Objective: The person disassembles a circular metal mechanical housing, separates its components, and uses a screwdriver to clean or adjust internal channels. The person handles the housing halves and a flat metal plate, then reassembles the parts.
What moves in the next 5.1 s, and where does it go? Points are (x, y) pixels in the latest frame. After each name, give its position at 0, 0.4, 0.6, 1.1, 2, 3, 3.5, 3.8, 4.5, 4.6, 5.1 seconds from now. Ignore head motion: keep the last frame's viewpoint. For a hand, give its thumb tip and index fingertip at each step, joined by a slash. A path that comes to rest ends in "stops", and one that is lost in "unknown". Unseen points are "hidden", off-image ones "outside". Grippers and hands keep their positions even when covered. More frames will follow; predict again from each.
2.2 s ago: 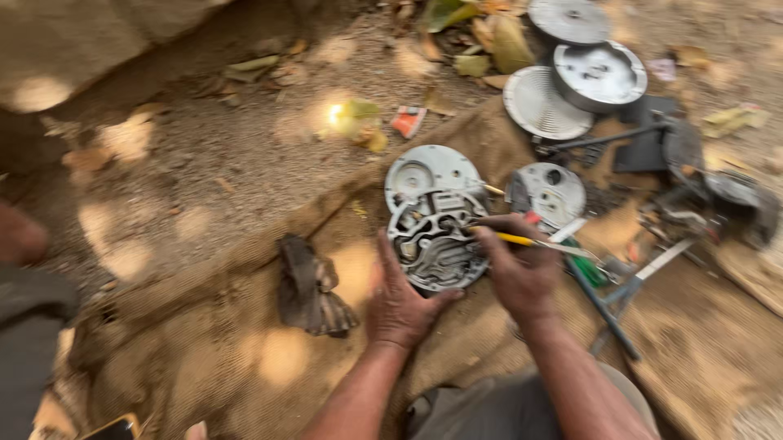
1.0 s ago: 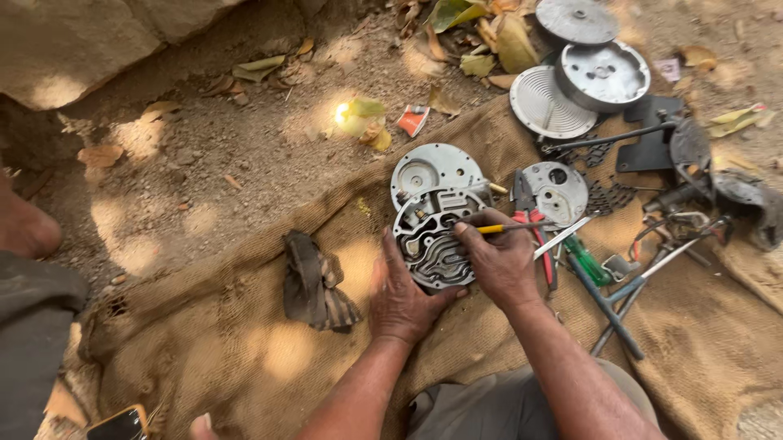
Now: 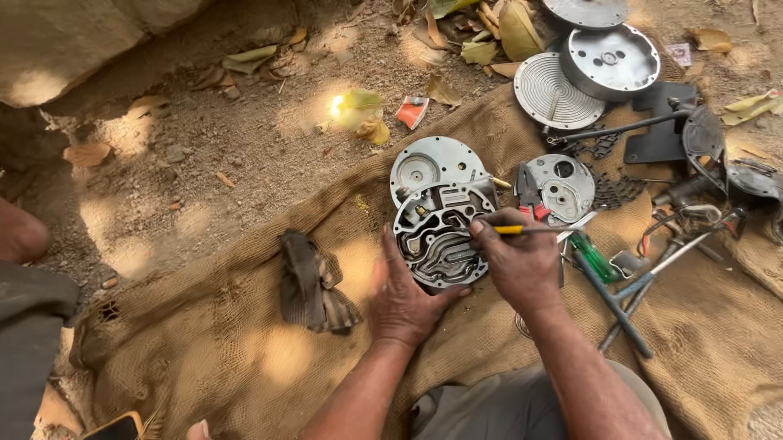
yellow-handled screwdriver: (524, 230) (522, 232) (524, 230) (507, 228) (518, 211) (504, 210) (514, 208) (514, 222) (487, 227) (513, 218) (529, 207)
right hand: (478, 224)/(480, 224) (477, 224)/(477, 221) (477, 224)/(477, 222) (461, 228)/(461, 225) (477, 213)/(483, 218) (468, 211)/(478, 203) (457, 216)/(466, 212) (461, 225)/(465, 218) (456, 222)/(454, 215) (468, 213)/(467, 206) (484, 199)/(484, 192)

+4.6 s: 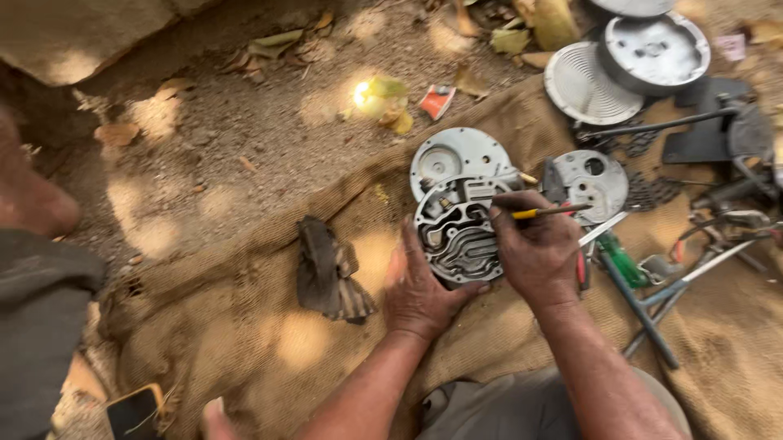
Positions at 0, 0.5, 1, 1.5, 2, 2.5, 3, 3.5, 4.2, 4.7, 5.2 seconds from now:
yellow-handled screwdriver: (536, 213) (552, 202) (509, 227) (530, 216) (530, 212) (523, 209) (532, 192) (529, 210) (494, 251) (529, 226) (524, 229)
right hand: (488, 207)/(487, 199) (505, 193)/(506, 185) (482, 220)/(475, 214) (500, 202)/(500, 199) (494, 203)/(491, 201) (502, 195)/(502, 182) (503, 181)/(500, 177) (495, 197)/(489, 191) (456, 240)/(452, 226) (487, 218)/(488, 212) (475, 226)/(475, 217)

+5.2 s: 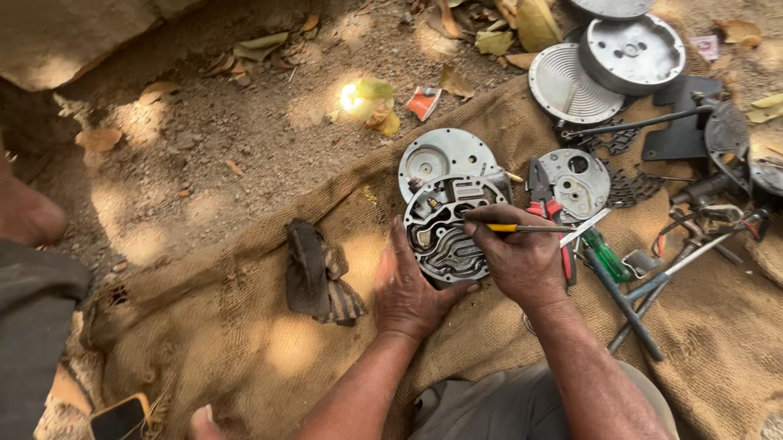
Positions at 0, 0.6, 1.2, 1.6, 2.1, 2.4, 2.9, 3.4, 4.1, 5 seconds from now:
yellow-handled screwdriver: (516, 229) (549, 204) (535, 209) (540, 205) (522, 206) (538, 208) (512, 209) (512, 215) (495, 225) (509, 222)
right hand: (468, 226)/(468, 217) (500, 203)/(506, 215) (492, 204)/(497, 212) (487, 202)/(488, 210) (489, 208)/(493, 220) (486, 203)/(485, 214) (475, 204)/(485, 217) (476, 203)/(488, 215) (468, 209)/(479, 223) (480, 203)/(485, 221)

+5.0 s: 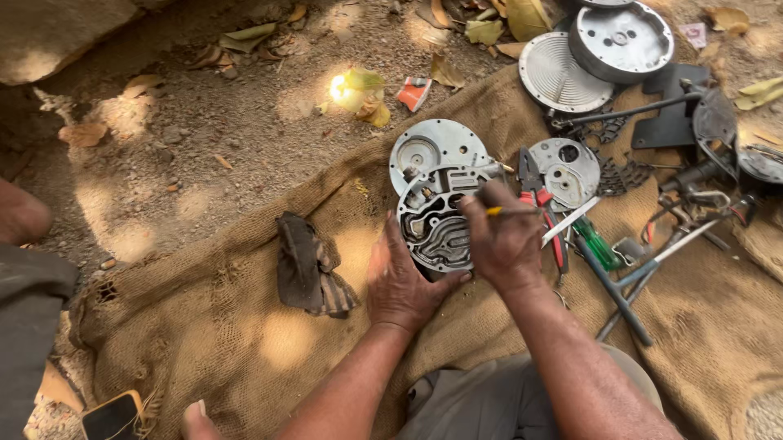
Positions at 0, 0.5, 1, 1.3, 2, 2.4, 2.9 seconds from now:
yellow-handled screwdriver: (500, 211) (495, 218) (486, 220) (506, 207) (485, 227) (513, 207) (506, 206)
right hand: (471, 194)/(477, 211) (463, 197)/(469, 213) (451, 202)/(460, 217) (473, 191)/(477, 208) (456, 204)/(465, 222) (478, 191)/(482, 211) (473, 191)/(480, 208)

